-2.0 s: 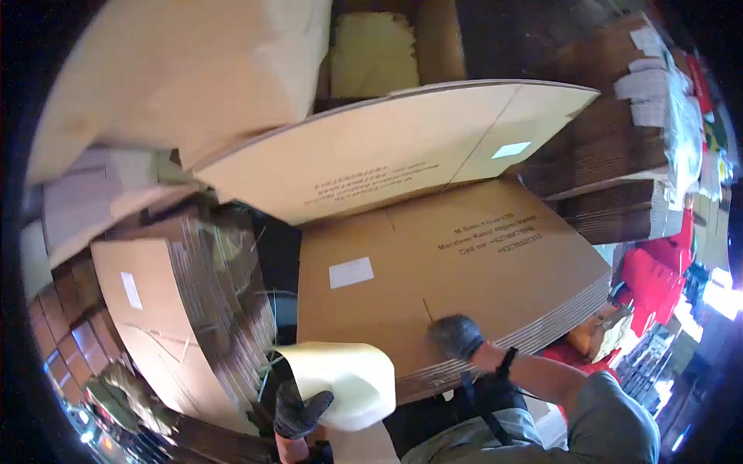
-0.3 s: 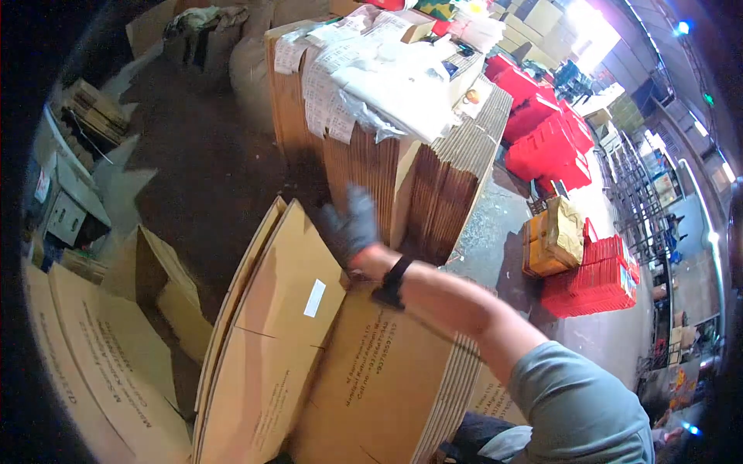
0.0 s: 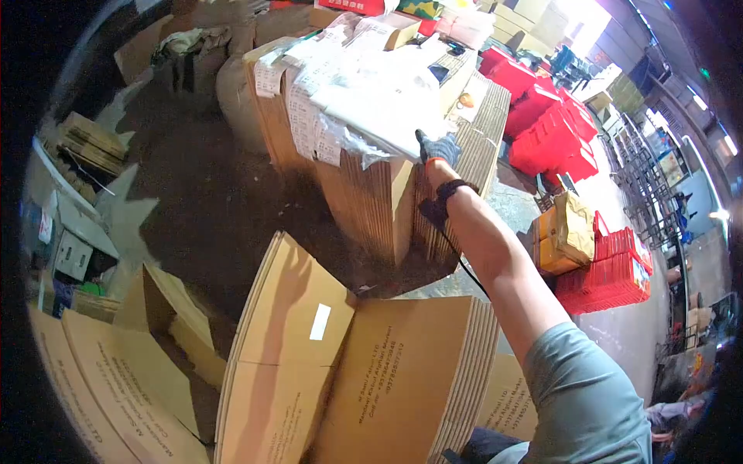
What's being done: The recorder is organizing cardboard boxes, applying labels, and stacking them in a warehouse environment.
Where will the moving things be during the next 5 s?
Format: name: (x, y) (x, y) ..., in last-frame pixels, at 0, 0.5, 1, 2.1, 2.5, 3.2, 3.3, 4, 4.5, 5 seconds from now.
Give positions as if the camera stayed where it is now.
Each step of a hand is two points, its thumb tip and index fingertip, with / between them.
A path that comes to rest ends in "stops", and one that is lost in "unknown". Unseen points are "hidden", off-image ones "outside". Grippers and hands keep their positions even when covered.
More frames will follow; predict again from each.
label sheet with yellow backing: (381, 114) (377, 110) (382, 120) outside outside outside outside outside outside outside
right hand: (413, 131)/(444, 128) (423, 121)/(438, 125) (448, 140)/(446, 146) outside (318, 442)/(323, 447) outside outside (348, 457)/(349, 446) (347, 462)/(346, 448) (353, 458)/(348, 443)

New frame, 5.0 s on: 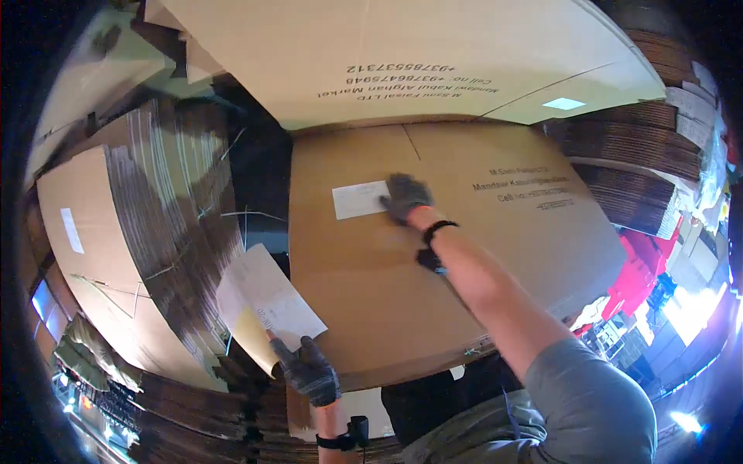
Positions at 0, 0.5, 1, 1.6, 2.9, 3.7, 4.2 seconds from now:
label sheet with yellow backing: (265, 306) (259, 282) (280, 327) (397, 350) (277, 324) (280, 313) (277, 303)
flattened cardboard box: (441, 246) (453, 231) (448, 105) (425, 63) stops
left hand: (302, 342)/(269, 335) (281, 326)/(252, 308) (279, 376)/(241, 359) (358, 359)/(343, 344) (290, 364)/(265, 358) (289, 359)/(266, 352) (276, 345)/(254, 335)
right hand: (382, 199)/(394, 179) (467, 339)/(460, 300) (437, 309)/(431, 252) (386, 345)/(376, 331) (356, 200)/(364, 184) (323, 212)/(335, 183) (457, 336)/(453, 290)

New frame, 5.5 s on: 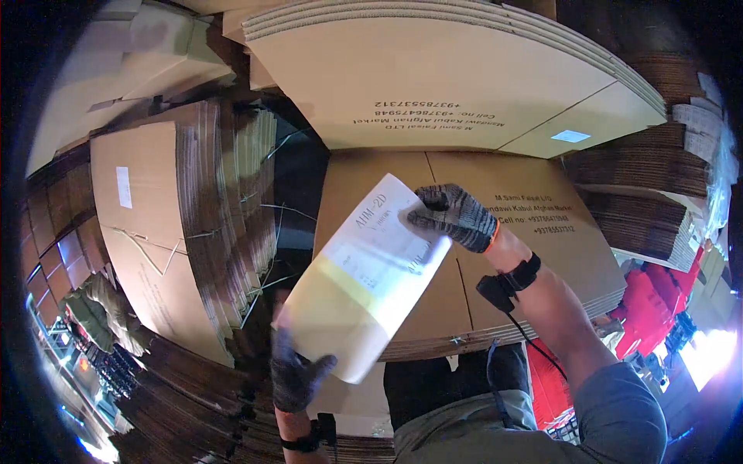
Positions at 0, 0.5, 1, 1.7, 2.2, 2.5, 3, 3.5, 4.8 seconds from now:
label sheet with yellow backing: (362, 281) (396, 299) (405, 287) (388, 320) (370, 316) (384, 331) (384, 331) (380, 334) (379, 357)
white adhesive label: (389, 220) (381, 233) (427, 202) (354, 244) (396, 187) (378, 210) (378, 210) (385, 209) hidden
flattened cardboard box: (459, 249) (459, 249) (459, 249) (459, 249) (459, 249) (459, 249) (459, 249) (459, 249) (444, 125)
left hand: (331, 357)/(302, 323) (375, 294)/(369, 283) (364, 288)/(352, 267) (362, 288)/(356, 271) (360, 343)/(350, 331) (365, 362)/(357, 351) (367, 362)/(361, 349) (367, 363)/(359, 350) (341, 373)/(346, 345)
right hand: (411, 223)/(410, 220) (399, 279)/(400, 209) (450, 211)/(446, 209) (397, 292)/(383, 213) (403, 184)/(407, 183) (386, 206)/(399, 200) (387, 209)/(403, 199) (365, 222)/(374, 200) (420, 325)/(396, 276)

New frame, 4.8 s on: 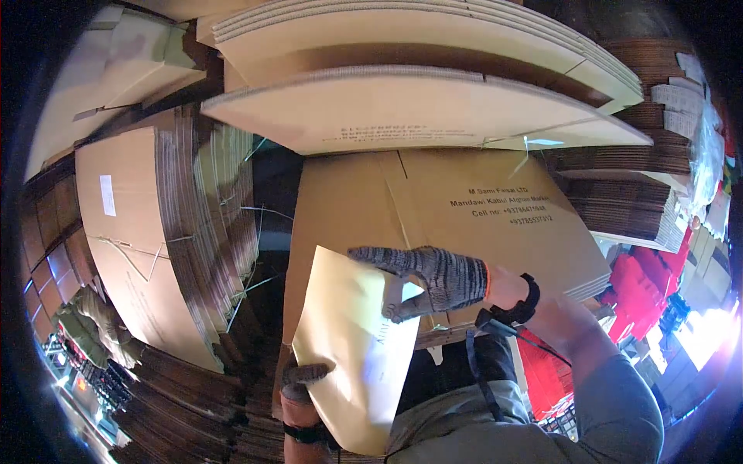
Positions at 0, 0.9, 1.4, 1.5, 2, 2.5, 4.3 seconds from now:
label sheet with yellow backing: (354, 346) (338, 324) (385, 350) (383, 352) (377, 352) (380, 356) hidden
white adhesive label: hidden (381, 309) (362, 211) (357, 211) (358, 219) (358, 219) hidden
flattened cardboard box: (412, 114) (410, 92) (410, 92) (410, 92) (410, 92) (410, 92) hidden
left hand: (319, 365)/(324, 337) (311, 330)/(319, 320) (357, 358)/(356, 342) (356, 364)/(355, 350) (356, 361)/(358, 352) (354, 362)/(355, 355) (411, 314)/(425, 300)
right hand: (391, 309)/(362, 260) (395, 263)/(389, 253) (364, 205)/(380, 189) (361, 210)/(376, 193) (366, 206)/(386, 183) (421, 214)/(436, 199) (689, 150)/(695, 164)

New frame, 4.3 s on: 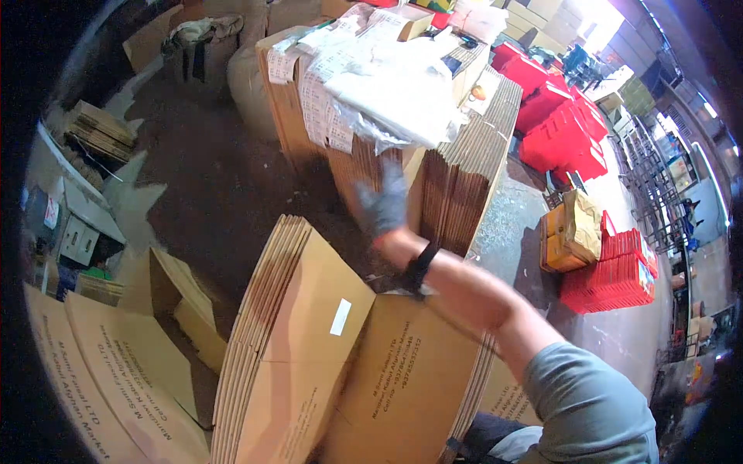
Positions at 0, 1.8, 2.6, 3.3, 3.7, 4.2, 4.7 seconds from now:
label sheet with yellow backing: (392, 104) (354, 261) outside outside outside outside (258, 352)
label sheet with yellow backing: hidden hidden hidden hidden hidden (396, 349) (412, 355)
left hand: outside (306, 410)/(307, 388) outside outside outside outside (277, 384)/(274, 379)
right hand: (358, 178)/(383, 155) (443, 220)/(441, 229) (370, 392)/(367, 388) (340, 443)/(337, 444) (372, 422)/(367, 419) (470, 312)/(464, 314) (456, 324)/(454, 326)

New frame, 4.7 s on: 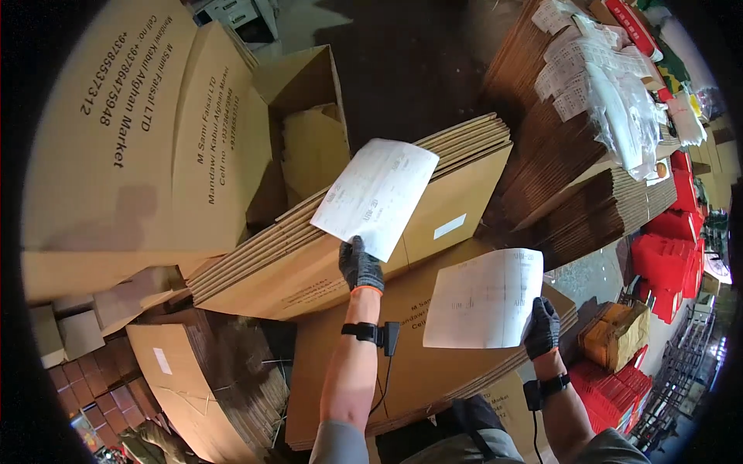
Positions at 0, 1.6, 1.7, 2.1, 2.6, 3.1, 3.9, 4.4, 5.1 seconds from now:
label sheet with yellow backing: (485, 299) (362, 397) (337, 387) (298, 389) (298, 376) (278, 418) (281, 411) (289, 409) (263, 409)
white adhesive label: hidden (343, 362) (368, 321) (308, 373) (315, 389) (338, 351) (338, 356) (338, 356) (301, 352)
flattened cardboard box: (412, 342) (412, 342) (412, 342) (412, 342) (412, 342) (412, 342) (412, 342) (412, 342) (361, 360)
left hand: (355, 237)/(354, 231) (342, 408)/(337, 394) (325, 410)/(313, 395) (309, 402)/(313, 393) (302, 408)/(300, 403) (296, 435)/(274, 430) (295, 433)/(278, 428) (293, 431)/(280, 427) (266, 427)/(256, 424)
right hand: (538, 302)/(534, 302) (363, 354)/(357, 351) (391, 317)/(386, 321) (322, 399)/(310, 382) (327, 379)/(326, 372) (339, 348)/(351, 341) (339, 352)/(352, 339) (346, 354)/(354, 338) (358, 405)/(349, 390)

